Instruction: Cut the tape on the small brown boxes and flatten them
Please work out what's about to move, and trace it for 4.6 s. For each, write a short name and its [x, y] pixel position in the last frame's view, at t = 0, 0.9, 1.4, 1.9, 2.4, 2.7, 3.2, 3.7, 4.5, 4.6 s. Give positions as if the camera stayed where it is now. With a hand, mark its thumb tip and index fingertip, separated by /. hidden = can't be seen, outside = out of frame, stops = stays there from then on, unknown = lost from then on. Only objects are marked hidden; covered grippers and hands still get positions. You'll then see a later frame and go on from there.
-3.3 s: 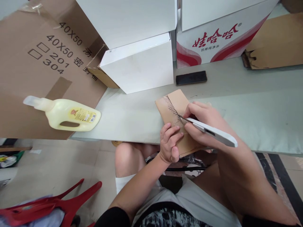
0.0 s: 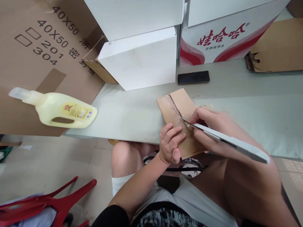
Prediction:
white utility knife: [227, 141] [224, 141] [228, 144] [231, 144] [233, 143] [234, 142] [242, 133] [239, 97] [197, 111] [199, 109]
left hand: [177, 150]/[185, 136] [177, 150]/[185, 136] [177, 151]/[186, 136] [177, 152]/[185, 137] [177, 153]/[186, 138] [177, 151]/[187, 136] [176, 151]/[186, 136] [178, 144]/[184, 137] [181, 128]/[170, 110] [181, 127]/[172, 111]
right hand: [197, 131]/[196, 129] [196, 129]/[196, 128] [198, 132]/[198, 132] [200, 131]/[198, 131] [199, 131]/[198, 130] [199, 131]/[198, 130] [205, 127]/[205, 125] [216, 103]/[215, 101] [187, 120]/[183, 111] [192, 116]/[193, 111]

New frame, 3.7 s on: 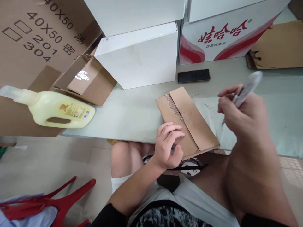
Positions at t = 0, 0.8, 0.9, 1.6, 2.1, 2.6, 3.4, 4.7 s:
white utility knife: [242, 96] [200, 110] [201, 108] [239, 119] [228, 127] [220, 128] [226, 126] [234, 120]
left hand: [180, 144]/[186, 137] [183, 128]/[170, 109] [182, 127]/[172, 110] [184, 126]/[175, 113] [179, 126]/[173, 113] stops
right hand: [219, 102]/[217, 100] [189, 120]/[184, 111] [193, 115]/[194, 110] [194, 114]/[196, 117] [192, 117]/[193, 118] [190, 121]/[191, 121] [191, 121]/[194, 122] [195, 126]/[199, 128]

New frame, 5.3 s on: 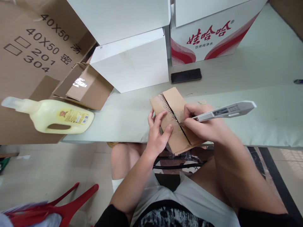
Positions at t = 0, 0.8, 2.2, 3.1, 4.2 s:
white utility knife: [220, 113] [237, 113] [212, 106] stops
small brown cardboard box with taped seam: [177, 121] [171, 124] [171, 122] [173, 123] [170, 123]
left hand: [172, 124]/[166, 113] [160, 129]/[155, 113] [168, 123]/[168, 119] [157, 130]/[161, 130] [158, 128]/[160, 129]
right hand: [186, 121]/[191, 124] [198, 93]/[204, 100] [177, 135]/[168, 111] [197, 125]/[182, 133] [179, 135]/[183, 142]

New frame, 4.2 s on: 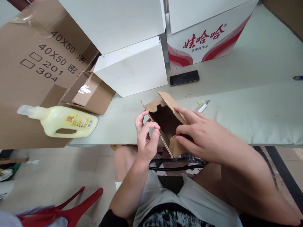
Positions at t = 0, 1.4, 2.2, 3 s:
small brown cardboard box with taped seam: [168, 124] [167, 126] [170, 129] [168, 131]
left hand: [156, 128]/[159, 130] [152, 132]/[151, 135] [153, 130]/[152, 134] [158, 129]/[157, 130]
right hand: [177, 135]/[182, 141] [183, 133]/[182, 142] [183, 154]/[189, 158] [181, 138]/[171, 135]

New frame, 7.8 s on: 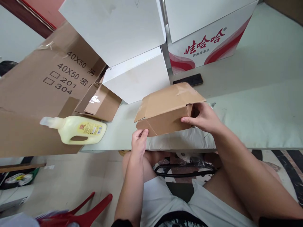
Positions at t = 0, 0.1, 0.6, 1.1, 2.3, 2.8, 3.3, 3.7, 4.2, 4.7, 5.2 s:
small brown cardboard box with taped seam: [169, 110] [168, 110] [164, 121] [166, 121] [157, 110] [168, 102] [240, 63] outside [264, 40] stops
left hand: [147, 130]/[145, 134] [144, 129]/[140, 138] [142, 140]/[140, 143] [161, 136]/[157, 126] [166, 142]/[155, 124] [144, 121]/[150, 113] [150, 117]/[154, 114] [155, 116]/[157, 113] [151, 114]/[152, 111] [134, 115]/[135, 114] [125, 117]/[125, 119]
right hand: [178, 121]/[181, 102] [179, 119]/[181, 104] [184, 120]/[185, 111] [186, 125]/[186, 116] [174, 130]/[164, 115] [177, 123]/[177, 125] unknown

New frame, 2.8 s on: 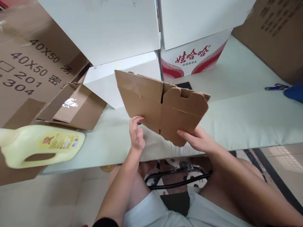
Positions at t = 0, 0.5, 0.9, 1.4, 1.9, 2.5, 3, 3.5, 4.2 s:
small brown cardboard box with taped seam: [162, 108] [224, 76] outside [235, 61] stops
small brown cardboard box with open flaps: [75, 107] [75, 107] [75, 107] [75, 107] [75, 107] [79, 110] [92, 112] [136, 138] [152, 140]
left hand: [140, 129]/[144, 120] [144, 125]/[147, 121] [149, 123]/[150, 119] [144, 121]/[145, 118] [125, 122]/[125, 121] [112, 124]/[112, 127] [126, 131]/[130, 133] [28, 179]/[49, 167] [127, 122]/[127, 115]

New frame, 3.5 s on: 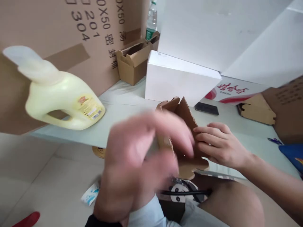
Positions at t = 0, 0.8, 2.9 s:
small brown cardboard box with open flaps: [182, 136] [192, 143] [191, 141]
left hand: [182, 141]/[189, 135] [184, 118]/[188, 111] [198, 127]/[190, 112]
right hand: [202, 141]/[200, 151] [206, 164]/[205, 159] unknown

